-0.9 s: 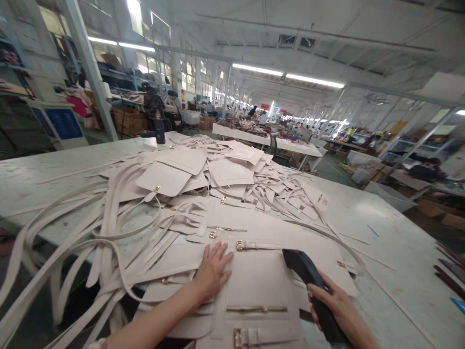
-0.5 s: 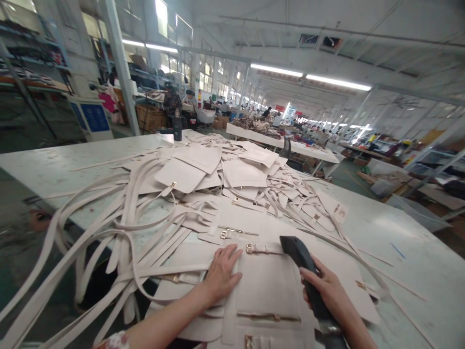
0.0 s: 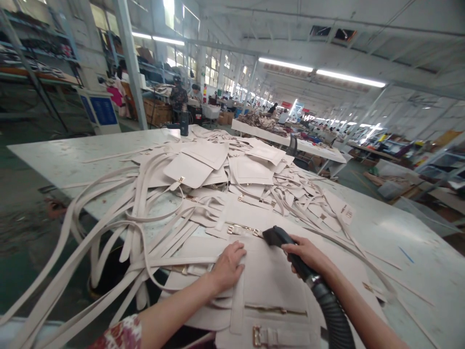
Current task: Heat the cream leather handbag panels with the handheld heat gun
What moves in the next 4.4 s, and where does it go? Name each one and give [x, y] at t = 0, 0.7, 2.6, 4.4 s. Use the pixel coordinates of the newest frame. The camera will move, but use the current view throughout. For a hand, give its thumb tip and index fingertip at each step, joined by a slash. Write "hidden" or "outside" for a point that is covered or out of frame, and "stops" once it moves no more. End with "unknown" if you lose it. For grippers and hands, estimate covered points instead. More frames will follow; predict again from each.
black handheld heat gun with hose: [292, 251] [256, 257] [286, 335] hidden
cream leather handbag panel with straps: [270, 289] [261, 292] [272, 257] [275, 248]
left hand: [239, 265]/[247, 251] [220, 249]/[223, 242] [231, 279]/[245, 276] [250, 282]/[255, 285]
right hand: [284, 247]/[280, 241] [249, 257]/[242, 246] outside/[278, 332] unknown

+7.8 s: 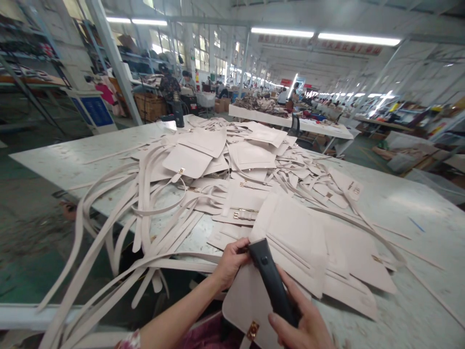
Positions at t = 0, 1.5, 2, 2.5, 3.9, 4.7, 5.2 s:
black handheld heat gun with hose: [272, 279] hidden hidden [348, 319] hidden [286, 283] [275, 268]
cream leather handbag panel with straps: [280, 247] [278, 259] [274, 257] [272, 260] [259, 263] [274, 290] [271, 288]
left hand: [256, 258]/[260, 243] [261, 262]/[260, 251] [257, 261]/[254, 252] [254, 270]/[252, 261] [243, 277]/[238, 269] [252, 283]/[252, 261] [247, 284]/[252, 259]

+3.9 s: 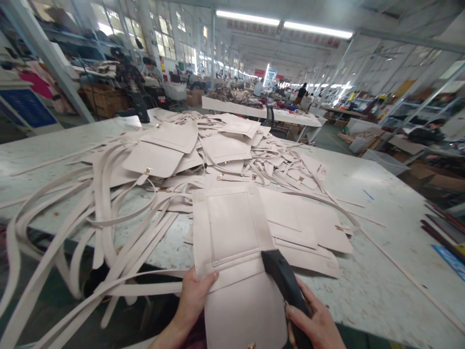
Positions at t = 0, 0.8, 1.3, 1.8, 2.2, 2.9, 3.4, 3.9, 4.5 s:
black handheld heat gun with hose: hidden [257, 268] [248, 256] [247, 268] [231, 250] [236, 254] [256, 236] [253, 222] [263, 250]
cream leather handbag panel with straps: [236, 254] [248, 277] [246, 276] [249, 268] [247, 270] [244, 268] [235, 276] [238, 271] [227, 274]
left hand: [219, 272]/[216, 265] [227, 275]/[228, 254] [223, 277]/[228, 252] [215, 230]/[220, 229] [214, 235]/[220, 237] [211, 226]/[217, 226] [203, 234]/[204, 222] [212, 246]/[212, 249] [203, 208]/[214, 216]

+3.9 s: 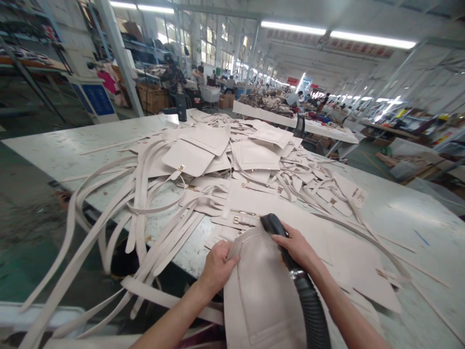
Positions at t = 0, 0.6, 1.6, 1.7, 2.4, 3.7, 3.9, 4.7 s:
black handheld heat gun with hose: [283, 242] [294, 278] [319, 256] [329, 267] [291, 283] [291, 291] [337, 314] [269, 331]
cream leather handbag panel with straps: [263, 296] [252, 297] [255, 297] [257, 306] [254, 321] [257, 326] [270, 321] [260, 296]
left hand: [237, 259]/[236, 262] [234, 216]/[241, 226] [251, 235]/[270, 227] [253, 238]/[269, 235] [255, 286]/[262, 270] [260, 297]/[263, 293] [258, 262]/[260, 264] [242, 237]/[242, 233]
right hand: [276, 235]/[273, 223] [291, 291]/[299, 269] [315, 256]/[317, 235] [324, 273]/[327, 248] [286, 299]/[294, 267] [284, 308]/[300, 280] [328, 339]/[345, 308] outside/[270, 315]

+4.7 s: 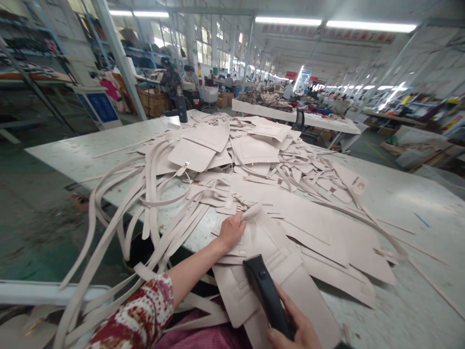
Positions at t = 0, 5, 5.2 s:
black handheld heat gun with hose: [269, 296] hidden [300, 278]
cream leather handbag panel with straps: [262, 271] [218, 131] [218, 131]
cream leather handbag panel with straps: [253, 194] [264, 220] [265, 218]
left hand: [244, 223]/[244, 220] [273, 251]/[274, 255] [272, 252]/[269, 260]

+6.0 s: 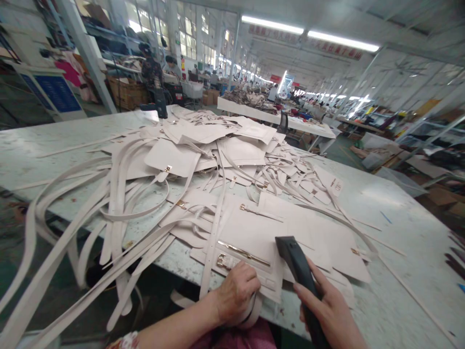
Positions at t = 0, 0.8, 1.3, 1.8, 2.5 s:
black handheld heat gun with hose: [302, 274] [317, 229] [287, 218] [267, 249] [239, 225]
cream leather handbag panel with straps: [249, 240] [249, 244] [254, 246] [259, 255] [246, 256]
left hand: [256, 288]/[255, 295] [252, 292]/[263, 286] [268, 298]/[276, 294] [264, 296]/[264, 282] [223, 266]/[230, 249]
right hand: [295, 279]/[302, 257] [309, 225]/[307, 219] [280, 214]/[279, 205] [264, 256]/[257, 235] [232, 226]/[229, 220]

